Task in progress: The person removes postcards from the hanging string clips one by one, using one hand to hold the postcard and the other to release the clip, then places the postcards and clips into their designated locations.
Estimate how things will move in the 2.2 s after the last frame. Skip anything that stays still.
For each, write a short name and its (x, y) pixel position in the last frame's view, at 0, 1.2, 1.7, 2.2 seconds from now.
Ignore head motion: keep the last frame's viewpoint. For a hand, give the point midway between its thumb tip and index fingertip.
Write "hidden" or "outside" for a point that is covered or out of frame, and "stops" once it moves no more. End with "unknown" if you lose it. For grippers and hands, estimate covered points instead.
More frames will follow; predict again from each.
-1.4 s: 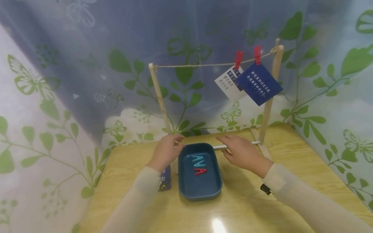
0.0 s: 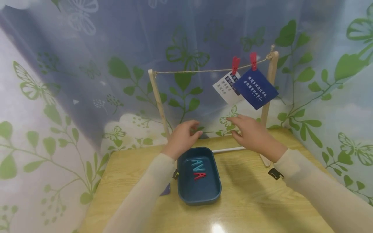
left hand: (201, 127) (213, 110) (217, 101) (217, 93)
right hand: (227, 125) (235, 107) (238, 97) (242, 85)

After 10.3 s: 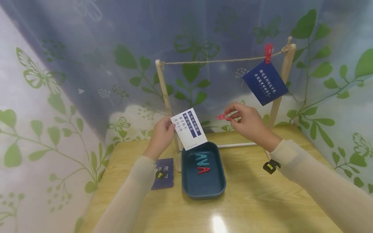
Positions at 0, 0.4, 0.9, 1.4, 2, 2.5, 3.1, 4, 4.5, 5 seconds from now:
white postcard with blue stripes: (189, 129) (186, 132) (182, 136) (174, 143) (167, 153) (162, 158) (159, 164) (159, 168) stops
red clothespin: (224, 117) (219, 127) (216, 134) (211, 143) (209, 151) (205, 160) (204, 167) (204, 175) stops
left hand: (176, 122) (174, 125) (171, 129) (166, 132) (159, 138) (156, 144) (153, 149) (152, 154) (153, 155) (154, 157)
right hand: (226, 117) (223, 127) (220, 134) (214, 142) (212, 150) (208, 159) (208, 164) (208, 173) stops

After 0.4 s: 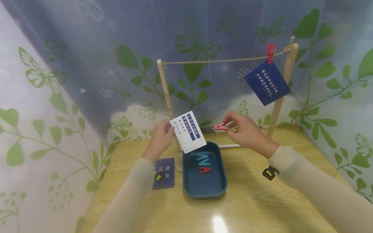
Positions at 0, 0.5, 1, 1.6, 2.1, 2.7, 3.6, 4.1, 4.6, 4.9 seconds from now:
white postcard with blue stripes: (188, 132) (184, 136) (176, 143) (168, 153) (164, 158) (161, 164) (161, 168) (161, 169) stops
red clothespin: (221, 127) (217, 134) (213, 143) (210, 152) (207, 160) (205, 167) (205, 175) stops
left hand: (176, 125) (173, 129) (168, 132) (161, 138) (158, 144) (154, 149) (153, 153) (154, 155) (155, 157) (155, 158)
right hand: (224, 127) (221, 134) (215, 142) (213, 150) (210, 159) (210, 164) (209, 173) stops

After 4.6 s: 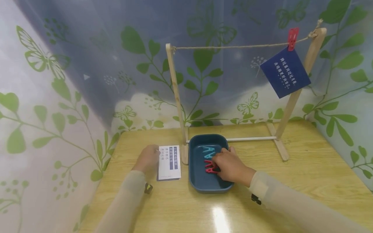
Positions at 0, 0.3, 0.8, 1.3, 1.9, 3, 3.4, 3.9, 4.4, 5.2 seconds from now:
left hand: (160, 148) (160, 149) (160, 149) (160, 150) (163, 147) (182, 147) (187, 145) (203, 140) (213, 132) (235, 120)
right hand: (215, 168) (216, 168) (216, 168) (215, 168) (214, 168) (228, 145) (242, 142) (257, 132) (264, 126) (269, 117)

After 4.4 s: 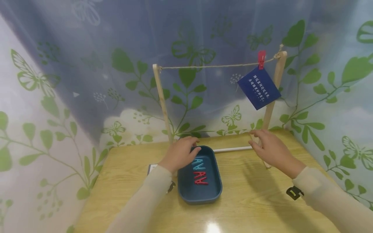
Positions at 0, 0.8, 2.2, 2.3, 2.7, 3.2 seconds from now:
left hand: (200, 144) (220, 131) (240, 102) (242, 103) (242, 100) (244, 94)
right hand: (246, 135) (249, 127) (263, 107) (265, 107) (266, 100) (262, 90)

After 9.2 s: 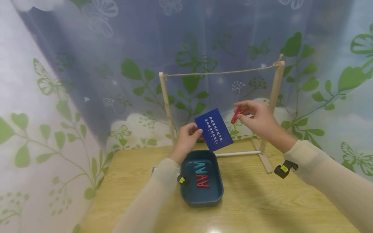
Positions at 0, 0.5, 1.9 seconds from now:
dark blue postcard with white text: (214, 129) (205, 135) (181, 147)
red clothespin: (236, 115) (232, 122) (216, 137)
left hand: (201, 130) (192, 135) (170, 143)
right hand: (234, 111) (228, 118) (212, 135)

